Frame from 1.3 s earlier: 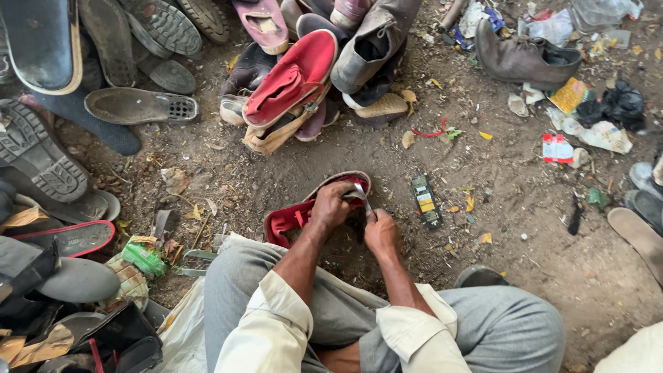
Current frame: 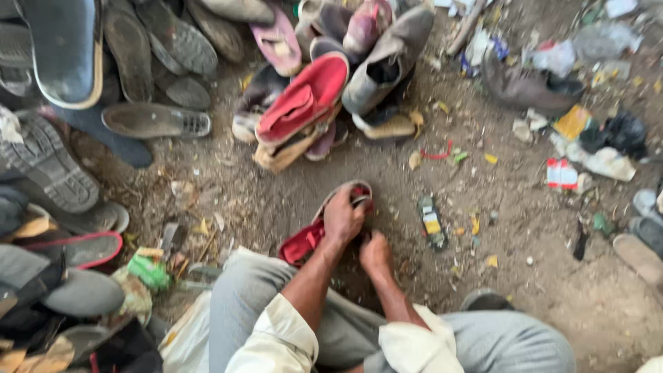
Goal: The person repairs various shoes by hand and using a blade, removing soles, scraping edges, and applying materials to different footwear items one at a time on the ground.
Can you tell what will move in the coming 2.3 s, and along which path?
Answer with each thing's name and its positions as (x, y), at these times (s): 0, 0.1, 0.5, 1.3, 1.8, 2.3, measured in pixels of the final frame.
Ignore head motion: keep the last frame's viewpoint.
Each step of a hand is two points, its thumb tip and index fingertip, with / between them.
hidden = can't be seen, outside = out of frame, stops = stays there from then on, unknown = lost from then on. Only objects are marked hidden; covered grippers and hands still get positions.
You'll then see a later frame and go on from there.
metal knife blade: (366, 234) (366, 234) (369, 232) (362, 209) (363, 231) (357, 228)
left hand: (365, 204)/(357, 188) (369, 216)/(353, 187) (355, 215)/(357, 204) (361, 217)/(360, 207) (357, 198)/(350, 192) (352, 194)/(346, 192)
right hand: (366, 234)/(369, 237) (365, 234)/(368, 238) (369, 229)/(370, 231) (369, 228)/(368, 222) (363, 231)/(363, 234) (358, 232)/(357, 236)

